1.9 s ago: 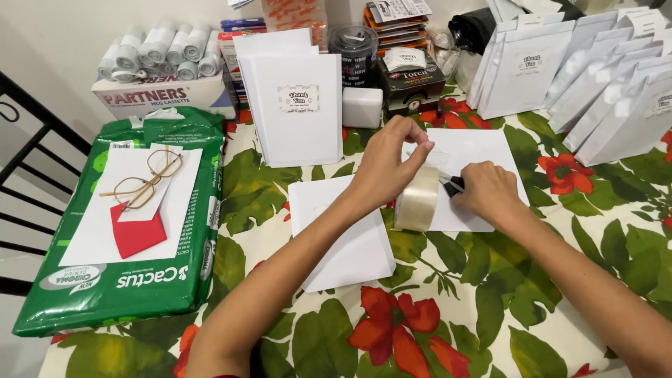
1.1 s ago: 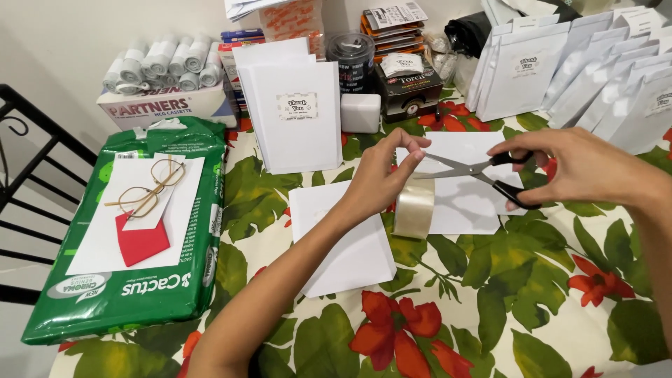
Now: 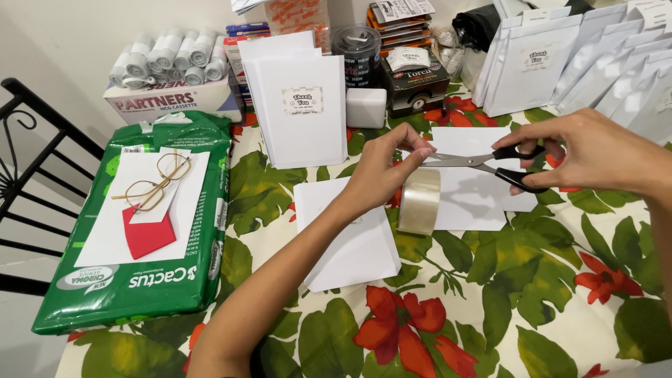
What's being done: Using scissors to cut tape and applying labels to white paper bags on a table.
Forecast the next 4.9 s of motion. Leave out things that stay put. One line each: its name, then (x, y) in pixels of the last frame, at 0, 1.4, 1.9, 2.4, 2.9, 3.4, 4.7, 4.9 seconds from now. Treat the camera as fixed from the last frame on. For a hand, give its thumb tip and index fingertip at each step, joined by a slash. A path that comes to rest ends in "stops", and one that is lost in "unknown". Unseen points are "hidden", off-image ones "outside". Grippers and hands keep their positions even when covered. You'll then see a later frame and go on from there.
black-handled scissors: (476, 162) (480, 163) (479, 160) (484, 139) (476, 163) stops
strip of clear tape: hidden hidden (415, 126) (408, 116) stops
left hand: (428, 148)/(422, 157) (423, 168)/(424, 140) (422, 161)/(409, 132) (416, 154)/(400, 126) (414, 154)/(399, 123) (414, 152)/(402, 124) (406, 151)/(400, 124) (407, 151)/(401, 127)
right hand: (525, 183)/(495, 152) (525, 180)/(504, 158) (525, 178)/(503, 154) (513, 177)/(506, 127) (519, 192)/(497, 153) (513, 192)/(489, 153) (521, 182)/(494, 156) (522, 182)/(496, 158)

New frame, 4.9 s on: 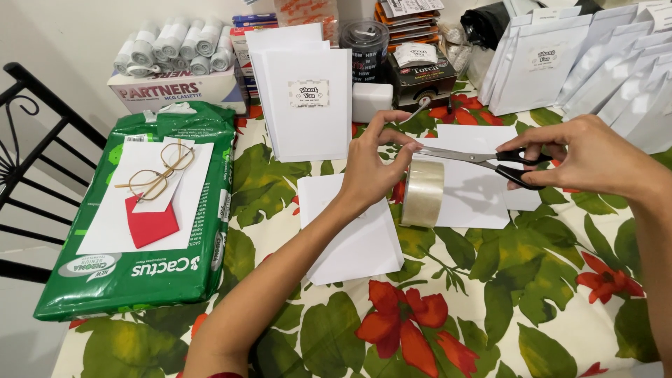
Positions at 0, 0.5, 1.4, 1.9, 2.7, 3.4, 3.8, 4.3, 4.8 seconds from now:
black-handled scissors: (479, 159) (479, 158) (481, 160) (480, 166) (576, 69) (468, 172) (469, 174) (464, 183) (464, 183)
roll of clear tape: (422, 193) (424, 193) (423, 194) (421, 197) (423, 199) (427, 209) (428, 212) (428, 196) (466, 164)
strip of clear tape: (417, 110) (420, 117) (417, 115) (414, 113) hidden hidden hidden (405, 135) (374, 173)
left hand: (413, 145)/(408, 120) (407, 154)/(410, 127) (420, 161)/(409, 125) (423, 151)/(407, 119) (428, 184)/(386, 134) (423, 198)/(393, 142) (422, 193)/(398, 149) (405, 174)/(370, 135) (262, 178)/(282, 160)
right hand: (526, 179)/(501, 155) (526, 179)/(502, 155) (521, 182)/(502, 156) (525, 186)/(504, 160) (568, 96)/(578, 66) (490, 186)/(489, 187) (483, 195)/(484, 191) (423, 242)/(423, 221) (483, 189)/(472, 169)

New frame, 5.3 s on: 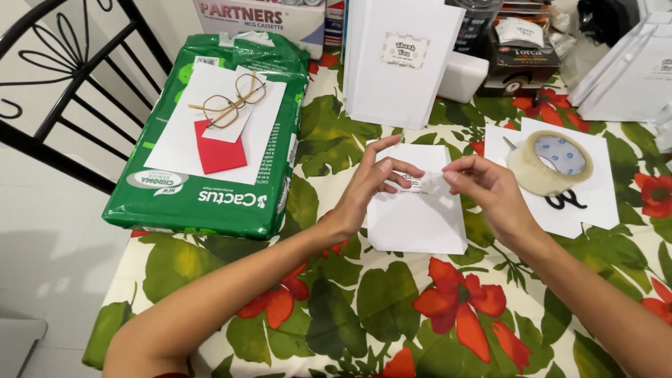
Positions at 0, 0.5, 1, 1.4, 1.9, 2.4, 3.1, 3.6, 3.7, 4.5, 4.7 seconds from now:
white paper bag with thank-you label: (415, 198) (415, 197) (407, 210) (406, 222) stops
strip of clear tape: (434, 182) (435, 221) (433, 201) (410, 209) (405, 211) (404, 213) (405, 210) hidden hidden hidden hidden
left hand: (385, 162)/(398, 139) (384, 206)/(384, 139) (378, 254)/(386, 202) (370, 255)/(393, 214) (373, 254)/(387, 205) (379, 260)/(389, 206) (394, 272)/(404, 213) (395, 273)/(403, 213) (396, 273)/(402, 212) (393, 260)/(393, 201) (386, 251)/(386, 191)
right hand: (448, 176)/(446, 169) (452, 215)/(443, 217) (437, 204)/(442, 211) (414, 206)/(420, 212) (408, 207)/(416, 213) (407, 208)/(415, 213) (409, 221)/(414, 214) (408, 213)/(420, 200) (415, 204)/(421, 201) (404, 232)/(422, 208) (422, 210)/(423, 201)

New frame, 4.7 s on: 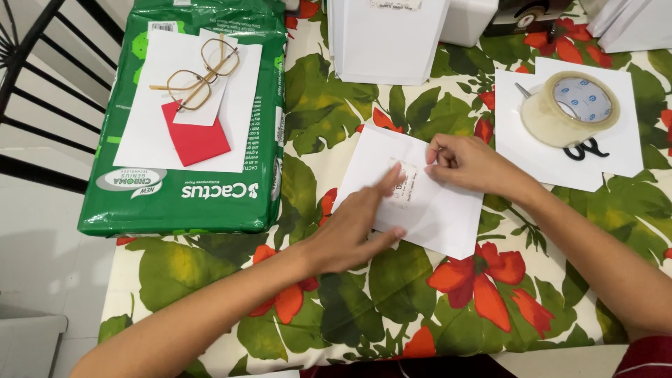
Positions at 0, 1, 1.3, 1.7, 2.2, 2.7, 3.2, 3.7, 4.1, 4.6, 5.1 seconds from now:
white paper bag with thank-you label: (411, 189) (411, 189) (411, 189) (411, 189) (411, 189) (411, 189) (411, 189) (411, 189) (416, 186) (434, 18) (404, 7)
left hand: (402, 233)/(396, 164) (394, 225)/(389, 175) (416, 274)/(396, 207) (417, 269)/(395, 205) (413, 265)/(398, 206) (408, 269)/(398, 208) (407, 269)/(397, 209) (408, 268)/(397, 209) (408, 266)/(401, 212) (407, 251)/(423, 201) (405, 250)/(425, 210)
right hand: (433, 177)/(433, 167) (422, 120)/(421, 121) (383, 156)/(385, 160) (379, 161)/(382, 167) (375, 162)/(382, 167) (378, 179)/(381, 164) (379, 175)/(388, 136) (389, 154)/(389, 133) (412, 143)/(417, 137) outside outside

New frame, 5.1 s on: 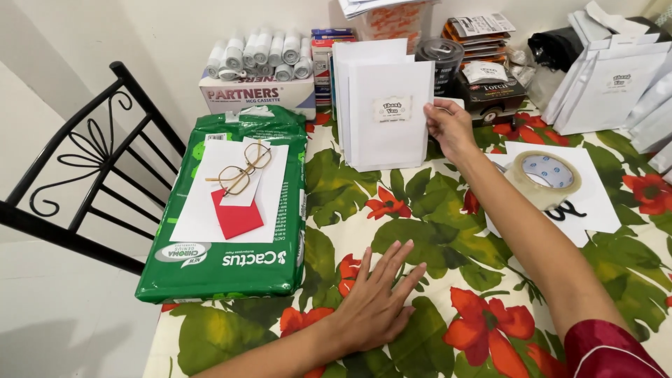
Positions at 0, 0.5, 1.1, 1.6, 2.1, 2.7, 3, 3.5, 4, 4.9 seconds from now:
black-handled scissors: (548, 202) (548, 202) (548, 202) (548, 202) (548, 202) (548, 202) (541, 191) (548, 193) (544, 192) (538, 191)
roll of clear tape: (542, 180) (542, 180) (542, 180) (545, 179) (554, 164) (568, 167) stops
plain white paper bag: (536, 210) (536, 210) (536, 210) (536, 210) (536, 210) (536, 210) (526, 200) (536, 196) (563, 159) (470, 225)
left hand: (412, 306)/(424, 266) (416, 307)/(427, 273) (422, 314)/(434, 283) (421, 314)/(434, 281) (423, 315)/(434, 285) (495, 246)/(498, 215) (507, 239)/(505, 215) (506, 209)/(499, 212) (484, 133)/(485, 155) (413, 232)/(405, 213)
right hand: (425, 107)/(431, 102) (410, 132)/(433, 100) (383, 187)/(382, 176) (499, 178)/(497, 166) (566, 186)/(569, 162) (574, 192)/(577, 164) (543, 211)/(538, 191) (551, 203)/(549, 188) (565, 204)/(576, 205) (524, 210)/(527, 214)

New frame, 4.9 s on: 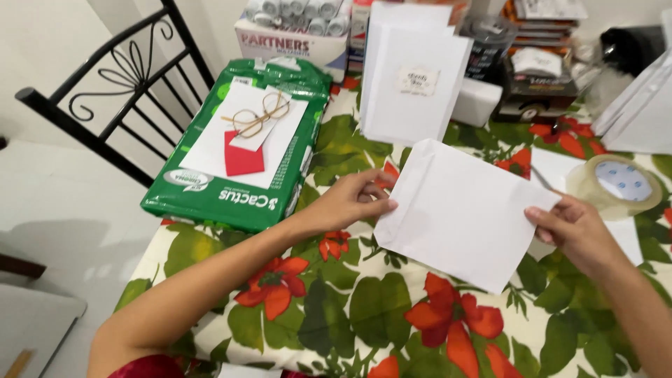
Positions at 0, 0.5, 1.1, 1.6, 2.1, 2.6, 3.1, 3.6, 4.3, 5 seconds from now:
plain white paper bag: (464, 215) (435, 214) (422, 203) stops
left hand: (394, 203)/(396, 186) (383, 215)/(384, 194) (361, 247)/(376, 241) (361, 246)/(376, 241) (358, 246)/(371, 242) (354, 248)/(371, 242) (362, 257)/(377, 242) (361, 257)/(379, 239) (383, 279)/(389, 236) (382, 279)/(389, 236)
right hand: (528, 214)/(530, 220) (393, 260)/(394, 242) (391, 249)/(390, 246) (393, 249)/(393, 245) (390, 243)/(391, 239) (389, 241)/(397, 242) (392, 243)/(399, 241) (404, 238)/(417, 237) (422, 240)/(438, 240) (425, 240)/(437, 239)

